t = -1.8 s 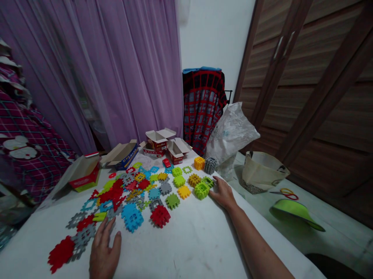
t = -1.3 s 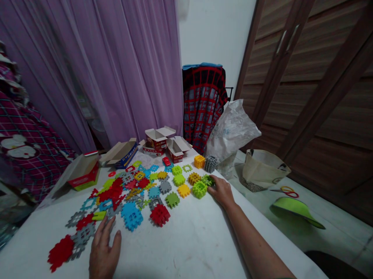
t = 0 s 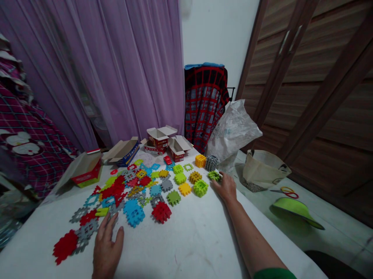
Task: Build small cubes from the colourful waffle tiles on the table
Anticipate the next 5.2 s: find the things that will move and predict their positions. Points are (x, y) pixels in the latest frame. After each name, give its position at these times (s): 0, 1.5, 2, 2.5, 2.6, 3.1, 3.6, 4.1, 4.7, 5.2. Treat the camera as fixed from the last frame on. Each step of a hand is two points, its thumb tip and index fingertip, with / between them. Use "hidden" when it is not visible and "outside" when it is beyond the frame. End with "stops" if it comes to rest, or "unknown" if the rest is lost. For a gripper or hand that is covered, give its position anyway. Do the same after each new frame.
lime green waffle cube: (200, 188) (210, 184) (206, 183) (209, 185) stops
right hand: (214, 180)/(219, 174) (208, 190)/(217, 181) (202, 185)/(204, 176) (193, 198)/(190, 194) (195, 195)/(191, 190) (195, 188)/(192, 185) (195, 189)/(193, 182) (184, 194)/(190, 182) (189, 193)/(196, 184) (180, 190)/(177, 187)

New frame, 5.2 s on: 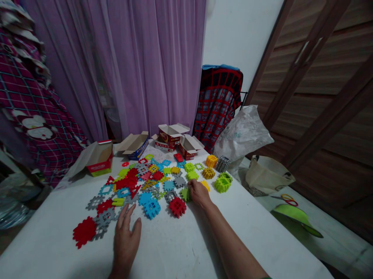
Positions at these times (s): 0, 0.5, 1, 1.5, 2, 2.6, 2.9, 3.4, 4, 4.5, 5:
olive green waffle block: (185, 195) (185, 195) (185, 195) (185, 195) (186, 193) (204, 197) (236, 190) (235, 186) (237, 187) stops
right hand: (193, 186)/(188, 184) (191, 187)/(188, 183) (192, 184)/(190, 181) (191, 202)/(195, 188) (188, 201)/(193, 187) (206, 205)/(209, 195) (235, 196)/(239, 191) (235, 192)/(239, 185) (237, 191)/(242, 186) (176, 219)/(185, 198) (178, 213)/(186, 196)

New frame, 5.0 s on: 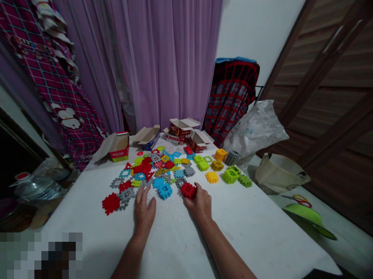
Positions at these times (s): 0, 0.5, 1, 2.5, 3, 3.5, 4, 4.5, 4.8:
red waffle block: (188, 191) (200, 181) stops
yellow waffle tile: hidden hidden hidden (183, 162) (183, 162) (183, 162) (183, 162) (185, 161) (181, 155)
left hand: (151, 197)/(150, 187) (151, 197)/(150, 187) (151, 197)/(150, 187) (152, 197)/(151, 186) (153, 197)/(152, 185) (152, 197)/(153, 186) (156, 177)/(157, 173) (183, 165)/(183, 161) (177, 155)/(176, 154)
right hand: (187, 197)/(194, 184) (197, 185)/(207, 178) (199, 184)/(209, 177) (181, 190)/(187, 184) (183, 189)/(187, 184) (188, 192)/(188, 186) (208, 183)/(204, 180) (219, 176)/(218, 174) (220, 176)/(219, 174)

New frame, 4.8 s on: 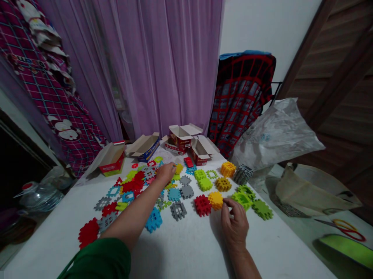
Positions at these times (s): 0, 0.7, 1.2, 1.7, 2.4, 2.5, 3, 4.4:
grey waffle tile: (185, 180) (187, 178) (184, 184) hidden hidden hidden hidden (164, 190)
left hand: (174, 169)/(174, 167) (185, 181)/(184, 180) (181, 179)/(183, 181) (182, 186)/(183, 185) (185, 199)/(184, 189) (186, 199)/(184, 189) (184, 198)/(183, 185) (163, 199)/(164, 182)

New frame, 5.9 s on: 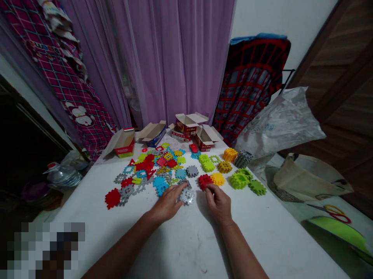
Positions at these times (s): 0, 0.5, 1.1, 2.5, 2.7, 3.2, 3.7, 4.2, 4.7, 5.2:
grey block with window: (186, 185) (186, 185) (187, 188) (181, 180) (183, 165) (191, 162) stops
grey waffle tile: (187, 196) (185, 201) (196, 199) (197, 197) (197, 197) (196, 197) (197, 197) (188, 187) (189, 187) (186, 189)
left hand: (181, 202)/(188, 185) (179, 208)/(187, 188) (179, 188)/(193, 186) (175, 184)/(186, 177) (176, 169)/(185, 162) (187, 164)/(196, 160) (175, 159)/(185, 155) (145, 190)/(148, 184) (145, 191)/(150, 184) (142, 190)/(146, 183)
right hand: (208, 190)/(205, 187) (190, 209)/(189, 198) (197, 205)/(201, 200) (199, 204)/(200, 198) (200, 205)/(200, 197) (200, 205)/(200, 196) (200, 205)/(200, 196) (189, 195)/(193, 190) stops

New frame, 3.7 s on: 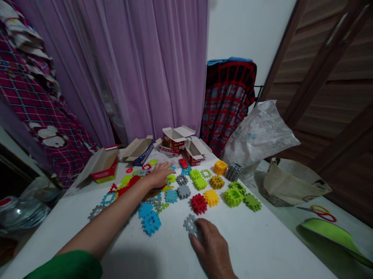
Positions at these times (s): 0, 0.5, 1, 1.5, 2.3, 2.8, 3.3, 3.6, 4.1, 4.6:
grey waffle tile: (191, 225) (180, 214) (182, 213) (178, 215) stops
grey waffle tile: hidden (145, 173) (145, 173) (145, 173) (145, 173) (145, 173) (145, 173) (145, 173) (143, 174) (145, 185)
left hand: (164, 180)/(175, 174) (127, 228)/(132, 217) (128, 228)/(134, 217) (124, 227)/(130, 217) (126, 226)/(131, 216) (125, 228)/(131, 217) (113, 224)/(118, 215) (95, 223)/(100, 215) (96, 224)/(101, 215) (99, 224)/(104, 214)
right hand: (196, 235)/(195, 223) (182, 223)/(186, 216) (183, 222)/(187, 216) (184, 224)/(187, 218) (183, 224)/(185, 218) (181, 224)/(183, 216) (182, 225)/(181, 221) (161, 192)/(159, 190) (143, 179)/(141, 172) (143, 183)/(146, 183)

